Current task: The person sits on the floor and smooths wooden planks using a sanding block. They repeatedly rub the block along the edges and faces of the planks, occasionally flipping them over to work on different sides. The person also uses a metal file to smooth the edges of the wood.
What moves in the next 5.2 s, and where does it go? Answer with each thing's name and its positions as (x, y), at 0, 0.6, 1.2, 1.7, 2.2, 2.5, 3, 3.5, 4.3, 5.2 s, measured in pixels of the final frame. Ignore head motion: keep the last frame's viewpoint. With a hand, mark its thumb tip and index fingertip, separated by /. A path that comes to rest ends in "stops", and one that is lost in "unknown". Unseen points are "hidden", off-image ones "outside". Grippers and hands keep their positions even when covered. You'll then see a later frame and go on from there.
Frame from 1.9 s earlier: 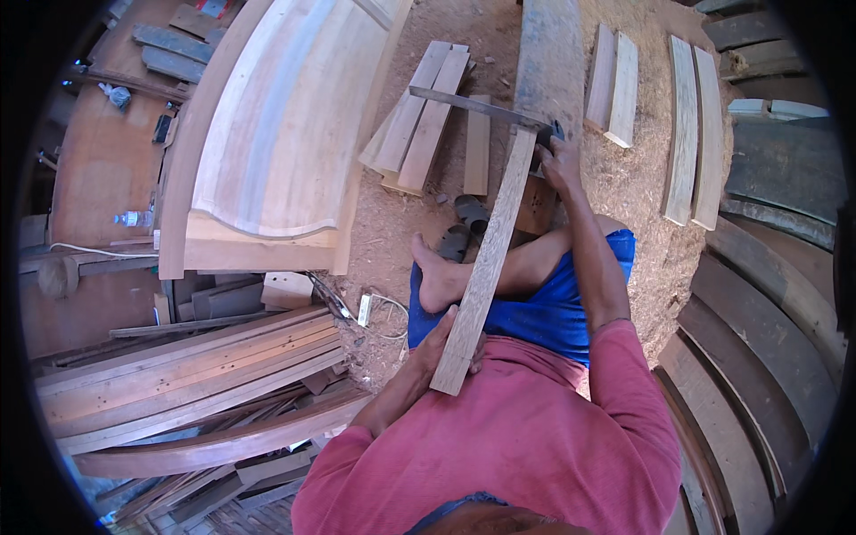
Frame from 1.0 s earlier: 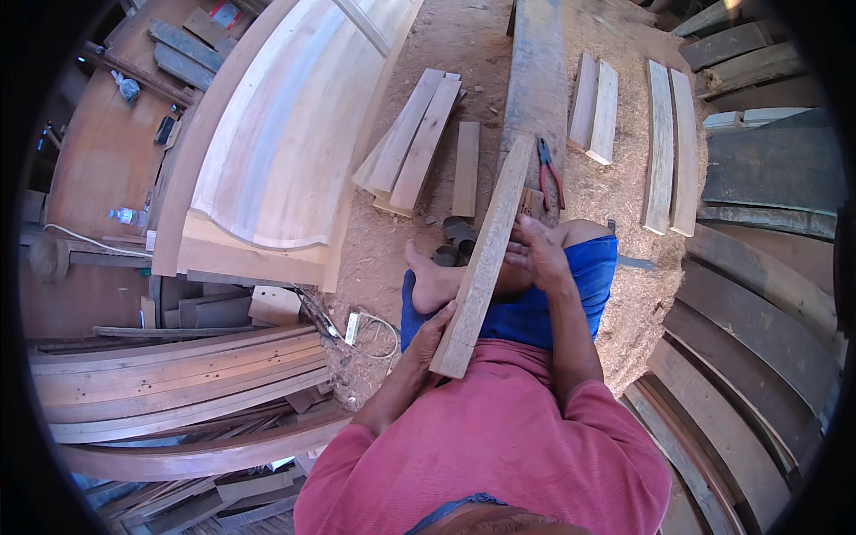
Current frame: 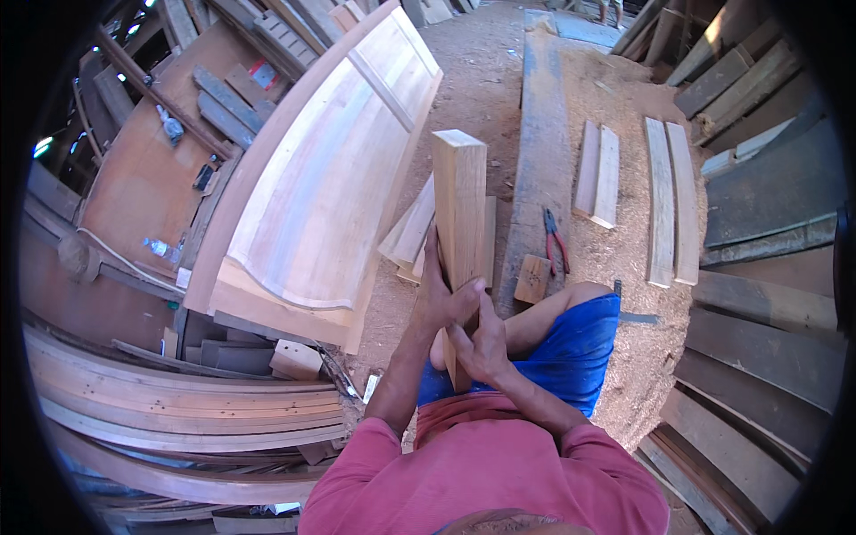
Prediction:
pale wooden plank: (461, 241) (461, 271) (491, 259) (527, 286) (515, 275) (519, 273) (524, 294) (463, 271) (449, 258) (569, 185)
left hand: (480, 281)/(435, 225) (455, 352)/(425, 275) (469, 322)/(440, 272) (474, 352)/(480, 340) (477, 319)/(511, 332) (482, 320)/(512, 331) (490, 364)/(486, 344) (461, 229)/(435, 212) (439, 329)/(397, 236) (418, 340)/(391, 310)
right hand: (449, 324)/(472, 286) (438, 377)/(460, 318) (476, 338)/(487, 308) (526, 293)/(531, 288) (531, 253)/(524, 251) (535, 256)/(528, 253) (528, 310)/(528, 302) (470, 320)/(480, 290) (435, 347)/(443, 311) (584, 190)/(583, 180)

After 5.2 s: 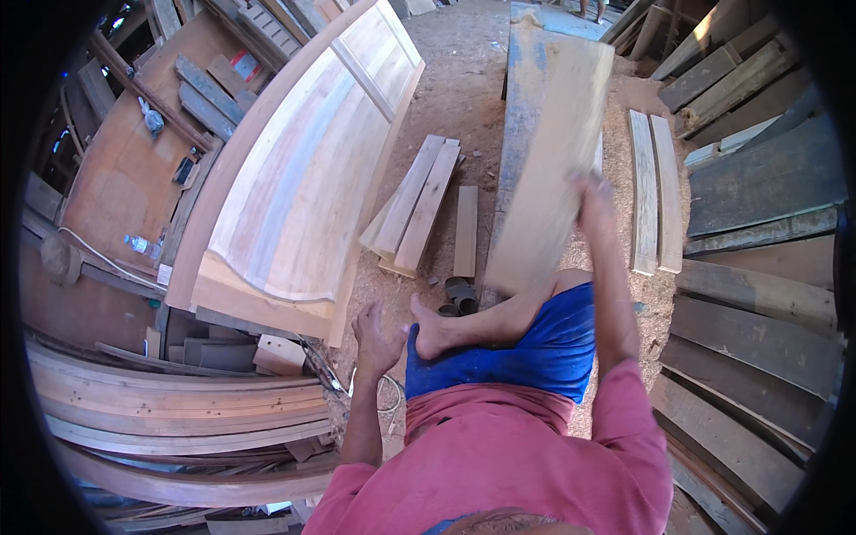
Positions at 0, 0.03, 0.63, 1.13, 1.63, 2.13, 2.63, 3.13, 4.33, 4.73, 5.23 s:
pale wooden plank: (552, 174) (563, 164) (602, 149) stops
left hand: (405, 330)/(377, 299) (407, 334)/(381, 305) (460, 352)/(452, 321) (466, 349)/(451, 315) (452, 321)/(445, 311) stops
right hand: (569, 178)/(568, 168) (587, 158)/(581, 155) (565, 240)/(571, 238) (556, 245)/(562, 245) (557, 250)/(563, 248) (554, 250)/(561, 247) (554, 248)/(561, 246) (556, 248)/(562, 247) (509, 274)/(521, 238) stops

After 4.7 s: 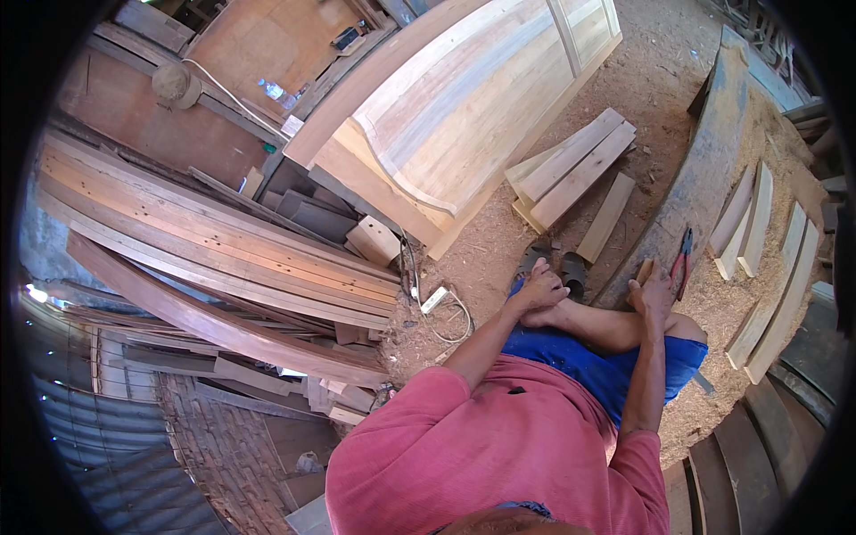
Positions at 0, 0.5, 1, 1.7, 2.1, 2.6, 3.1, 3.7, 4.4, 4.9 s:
wooden sanding block: (646, 272) (643, 273) (645, 271) (643, 272) (643, 272) (642, 273) (644, 269) (698, 188) hidden hidden
left hand: (566, 294)/(558, 290) (564, 294)/(555, 291) (563, 292)/(555, 290) (559, 292)/(551, 292) (561, 292)/(553, 292) (562, 291)/(554, 289) (560, 292)/(553, 292) (558, 291)/(549, 286) (582, 263)/(574, 246) (598, 265)/(581, 240)
right hand: (634, 283)/(660, 256) (633, 284)/(660, 258) (632, 283)/(659, 259) (627, 288)/(655, 259) (628, 287)/(655, 260) (628, 287)/(656, 258) (632, 287)/(658, 258) (696, 200)/(715, 187) (703, 173)/(715, 167) unknown

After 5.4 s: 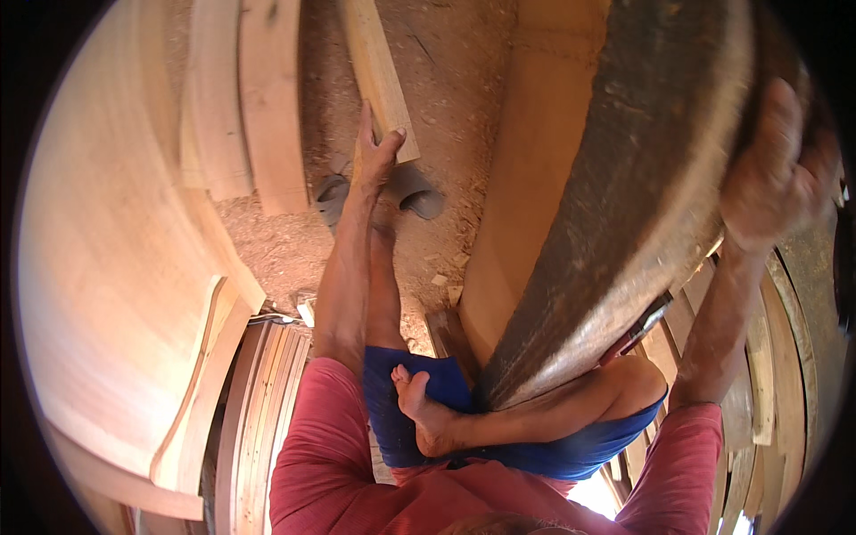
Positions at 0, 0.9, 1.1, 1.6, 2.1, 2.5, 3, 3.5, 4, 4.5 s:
wooden sanding block: hidden (484, 471) (490, 489) (503, 524) outside outside outside outside outside outside
tan wooden plank with knots: (377, 74) (467, 533) (488, 494) outside outside outside outside outside outside outside
left hand: (400, 133)/(369, 103) (460, 481)/(419, 454) (463, 459)/(424, 440) outside outside outside outside outside outside outside

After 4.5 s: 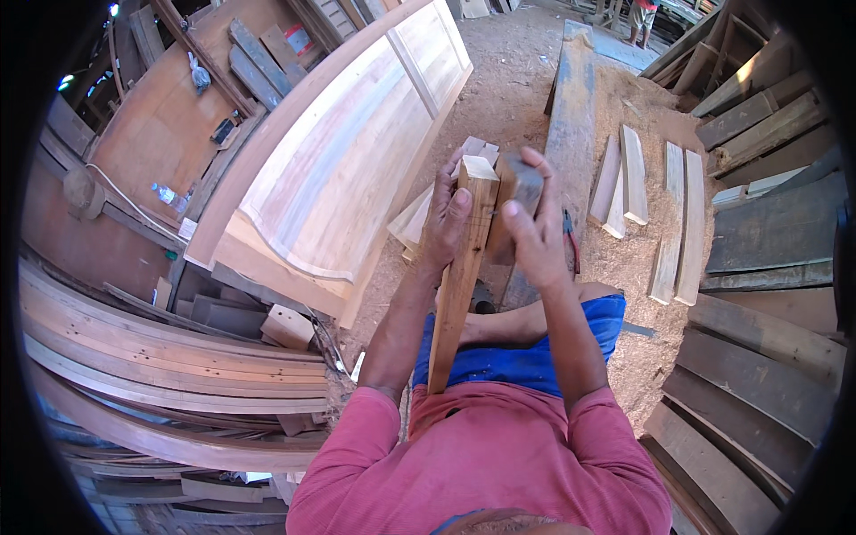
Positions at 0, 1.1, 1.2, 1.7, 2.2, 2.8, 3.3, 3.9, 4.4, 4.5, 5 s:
wooden sanding block: (515, 201) (538, 157) (557, 156) (605, 217) (608, 199) (585, 248) (568, 275) (553, 299) (542, 297) (548, 284) (545, 329)
tan wooden plank with knots: (461, 274) (469, 263) (487, 240) (563, 203) (566, 194) (557, 215) (552, 301) (533, 265) (522, 262) (528, 255) (544, 254)
left hand: (464, 191)/(463, 152) (497, 210)/(472, 142) (513, 209)/(483, 124) (582, 249)/(544, 141) (585, 239)/(548, 136) (573, 257)/(543, 137) (539, 361)/(587, 262) (477, 306)/(514, 288) (473, 293)/(507, 288) (488, 295)/(508, 282) (522, 307)/(528, 297)
right hand: (511, 199)/(529, 153) (535, 118)/(540, 91) (559, 111)/(560, 75) (600, 195)/(611, 144) (604, 169)/(616, 127) (595, 220)/(582, 208) (554, 285)/(521, 274) (564, 266)/(548, 257) (545, 265)/(536, 260) (548, 261)/(545, 256) (542, 313)/(555, 295)

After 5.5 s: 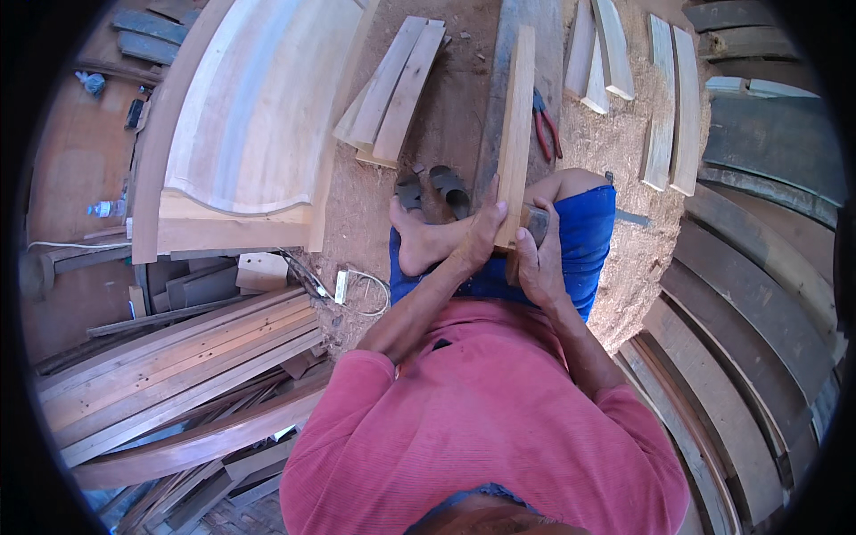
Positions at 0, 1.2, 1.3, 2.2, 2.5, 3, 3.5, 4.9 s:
wooden sanding block: (528, 237) (530, 252) (531, 253) (535, 217) (539, 208) (523, 242) (556, 249) (463, 249)
tan wooden plank with knots: (516, 139) (516, 126) (518, 127) (516, 137) (517, 136) (514, 134) (515, 132) (370, 206)
left hand: (500, 207)/(499, 183) (499, 167)/(513, 167) (502, 169)/(516, 170) (499, 206)/(492, 181) (503, 206)/(493, 178) (499, 211)/(496, 176) (504, 193)/(518, 192) (304, 92)/(328, 44)
right hand: (524, 219)/(541, 190) (518, 255)/(537, 215) (522, 251)/(541, 212) (522, 204)/(536, 188) (526, 197)/(539, 179) (509, 240)/(523, 218) (579, 223)/(570, 209) (447, 226)/(434, 214)

